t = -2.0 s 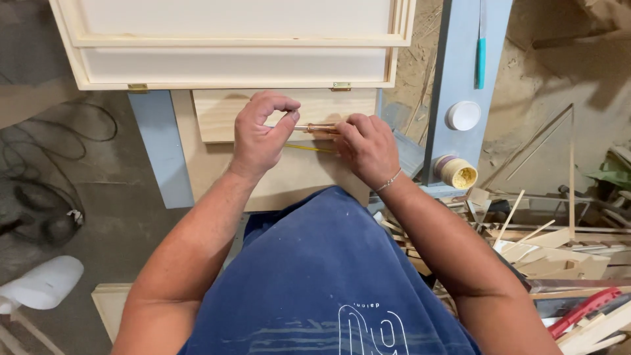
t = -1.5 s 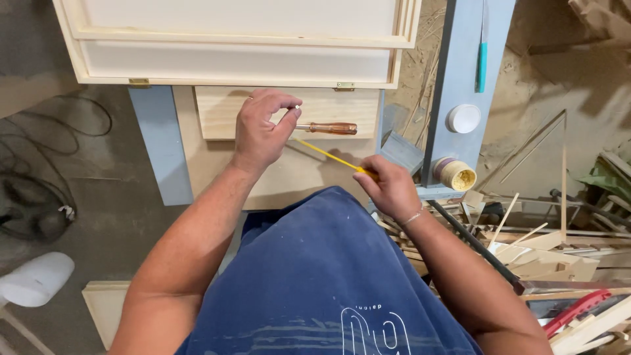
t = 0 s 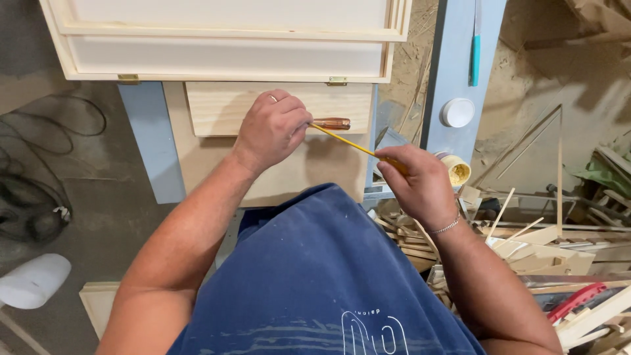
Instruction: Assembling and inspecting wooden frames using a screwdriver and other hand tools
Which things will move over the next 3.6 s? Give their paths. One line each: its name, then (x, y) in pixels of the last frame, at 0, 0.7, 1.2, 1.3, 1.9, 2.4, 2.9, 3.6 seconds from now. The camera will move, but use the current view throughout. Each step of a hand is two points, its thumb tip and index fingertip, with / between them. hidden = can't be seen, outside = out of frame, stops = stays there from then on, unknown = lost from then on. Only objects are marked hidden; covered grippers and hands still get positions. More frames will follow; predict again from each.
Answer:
yellow screwdriver: (363, 149) (392, 106) (379, 71) (378, 68) (372, 63) (371, 61) (361, 54) (318, 45)
left hand: (307, 121)/(306, 123) (330, 92)/(332, 71) (343, 83)/(337, 78) stops
right hand: (379, 163)/(374, 152) (424, 133)/(426, 125) (436, 101)/(439, 102) (435, 99)/(439, 99) (430, 95)/(432, 96) (425, 95)/(430, 98) (424, 106)/(429, 91) (391, 91)/(400, 82)

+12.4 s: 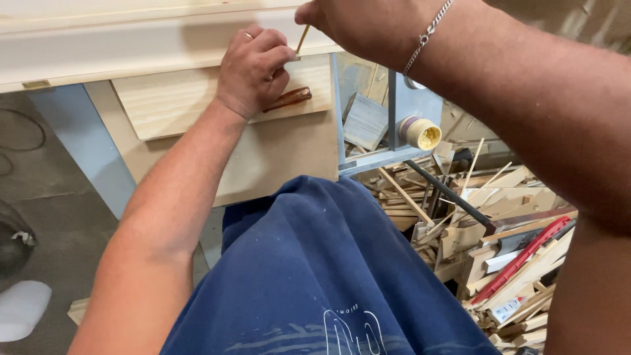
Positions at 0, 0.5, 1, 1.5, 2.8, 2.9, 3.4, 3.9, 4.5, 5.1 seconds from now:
yellow screwdriver: (306, 32) (305, 32) (305, 33) (306, 37) (309, 51) (295, 47) (322, 53) (309, 53) (308, 63) (310, 61)
left hand: (273, 68)/(292, 61) (274, 69)/(291, 61) (274, 68)/(293, 62) (286, 63)/(291, 55) (292, 55)/(289, 56) (291, 55)/(288, 58) (288, 55)/(287, 58) (287, 52)/(288, 57) (282, 59)/(274, 50) (283, 54)/(272, 50)

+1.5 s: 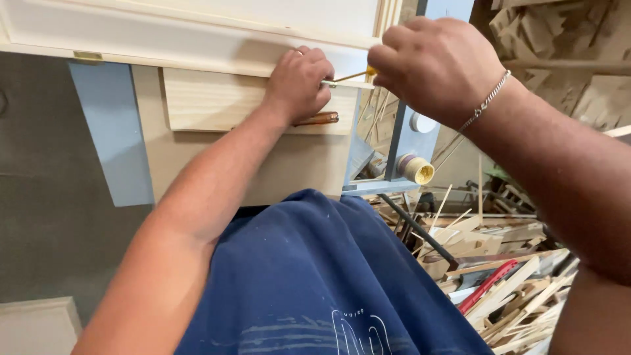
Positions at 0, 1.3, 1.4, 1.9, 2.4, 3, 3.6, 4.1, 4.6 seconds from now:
yellow screwdriver: (365, 72) (350, 81) (343, 75) (360, 86) (349, 83) (356, 90) (357, 90) (355, 89) (350, 78)
left hand: (321, 88)/(327, 83) (327, 83)/(324, 83) (326, 82)/(323, 84) (324, 82)/(323, 84) (325, 80)/(325, 83) (320, 84)/(316, 75) stops
right hand: (375, 85)/(392, 68) (364, 86)/(369, 80) (366, 85)/(353, 69) (368, 99)/(368, 84) (365, 90)/(363, 82) (374, 102)/(371, 96) (374, 100)/(373, 100) (375, 99)/(369, 97) (374, 86)/(371, 92)

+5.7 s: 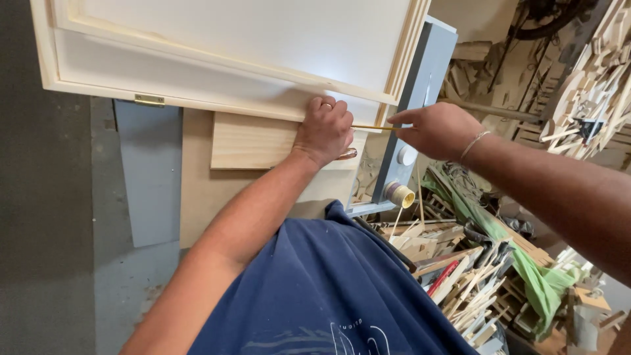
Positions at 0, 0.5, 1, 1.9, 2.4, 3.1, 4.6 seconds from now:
yellow screwdriver: (390, 128) (392, 138) (373, 224) (324, 186) (317, 169) stops
white jar lid: (407, 155) (407, 155) (407, 155) (407, 155) (407, 147) (408, 202) outside
small jar of yellow paste: (399, 195) (399, 195) (399, 195) (399, 195) (399, 195) (403, 204) outside
left hand: (347, 130)/(342, 124) (350, 128)/(344, 124) (347, 127)/(357, 129) (319, 213)/(321, 207) (305, 215)/(304, 204) (294, 229)/(285, 216) outside
right hand: (397, 136)/(389, 126) (396, 142)/(393, 134) (379, 239)/(374, 230) (348, 207)/(344, 196) (391, 158)/(404, 141) (399, 199)/(413, 186) outside

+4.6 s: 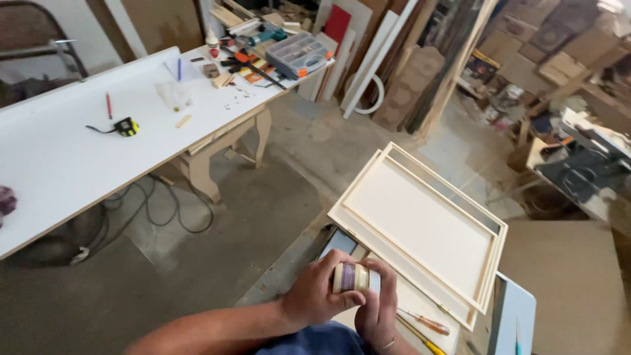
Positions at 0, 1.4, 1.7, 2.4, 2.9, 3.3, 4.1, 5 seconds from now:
white jar lid: (374, 281) hidden hidden (221, 113) stops
small jar of yellow paste: (351, 278) hidden hidden (218, 119) stops
open rectangular wooden frame: (426, 222) (426, 222) (426, 222) (426, 222) (430, 226) (445, 238) (450, 239) (475, 211)
right hand: (372, 287)/(368, 265) (303, 311)/(309, 309) (366, 321)/(375, 326) (456, 306)/(468, 307) (414, 273)/(421, 274) (446, 277)/(450, 284) (461, 273)/(459, 277) (454, 258)/(454, 256)

